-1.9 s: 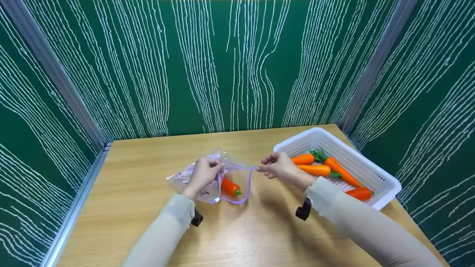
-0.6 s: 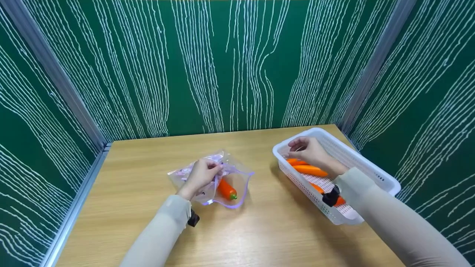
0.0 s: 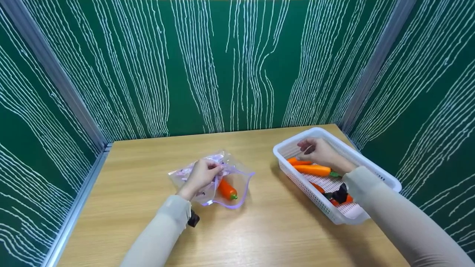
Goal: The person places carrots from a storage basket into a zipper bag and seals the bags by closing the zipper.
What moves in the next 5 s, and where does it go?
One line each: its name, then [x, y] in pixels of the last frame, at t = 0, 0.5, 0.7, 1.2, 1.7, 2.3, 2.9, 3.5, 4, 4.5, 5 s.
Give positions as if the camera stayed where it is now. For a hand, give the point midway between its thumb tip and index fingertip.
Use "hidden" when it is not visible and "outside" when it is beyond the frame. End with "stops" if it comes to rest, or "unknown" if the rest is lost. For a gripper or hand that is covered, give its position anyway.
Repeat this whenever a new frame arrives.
orange carrot with broad green leaves: [317, 188] [317, 188] [317, 188] [317, 188] [317, 188] [313, 183] [309, 176] [307, 162] [304, 156] [300, 152] [296, 150]
right hand: [306, 151] [310, 160] [312, 166] [314, 176] [317, 181] [318, 185] [320, 178] [322, 167] [319, 161] [315, 158] [310, 157]

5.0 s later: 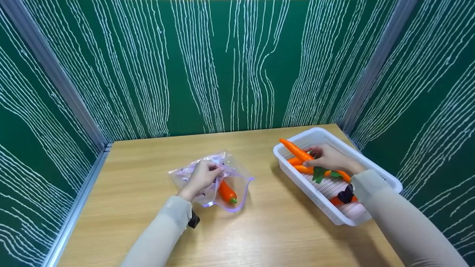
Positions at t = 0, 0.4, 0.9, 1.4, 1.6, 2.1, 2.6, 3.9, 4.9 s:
orange carrot with broad green leaves: [296, 151] [293, 150] [286, 154] [280, 157] [277, 158] [269, 164] [263, 171] [254, 189] [245, 186]
right hand: [311, 157] [307, 158] [300, 161] [294, 164] [291, 165] [284, 170] [279, 178] [271, 194] [262, 194]

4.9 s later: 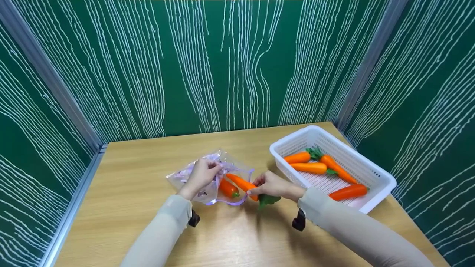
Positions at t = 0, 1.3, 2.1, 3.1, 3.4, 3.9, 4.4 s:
orange carrot with broad green leaves: [243, 185] [239, 188] [241, 189] [231, 179] [229, 179] stops
right hand: [259, 192] [259, 191] [262, 209] [255, 185] [251, 185] [245, 184] [245, 184]

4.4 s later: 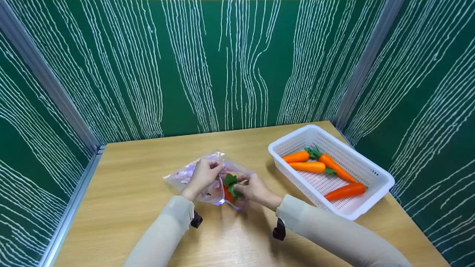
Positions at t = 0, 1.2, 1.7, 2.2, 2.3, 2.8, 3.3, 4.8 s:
right hand: [244, 184] [262, 163] [270, 156] [279, 152] [280, 151] [287, 147] [294, 146] [314, 156]

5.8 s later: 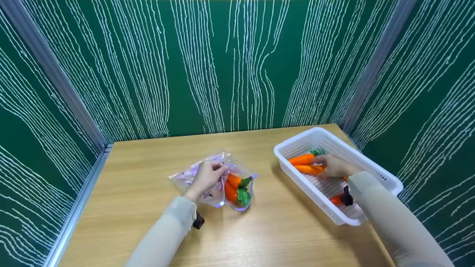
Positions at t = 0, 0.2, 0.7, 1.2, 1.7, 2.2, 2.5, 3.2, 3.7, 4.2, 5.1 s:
light orange carrot with narrow leaves: [311, 170] [310, 172] [315, 179] [315, 179] [312, 171] [312, 165] [312, 164] [310, 160] [306, 161] [301, 165] [285, 174]
right hand: [323, 168] [324, 170] [327, 178] [327, 179] [328, 172] [326, 166] [324, 164] [320, 162] [314, 163] [308, 165] [291, 173]

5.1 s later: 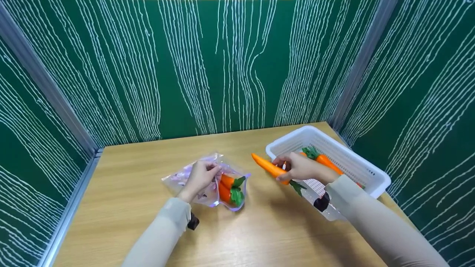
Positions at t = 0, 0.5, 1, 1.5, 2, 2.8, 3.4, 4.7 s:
light orange carrot with narrow leaves: [271, 168] [265, 174] [259, 180] [252, 189] [247, 196] [235, 199] [229, 197] [226, 195]
right hand: [283, 171] [278, 177] [273, 184] [266, 192] [262, 198] [249, 199] [245, 199] [246, 195]

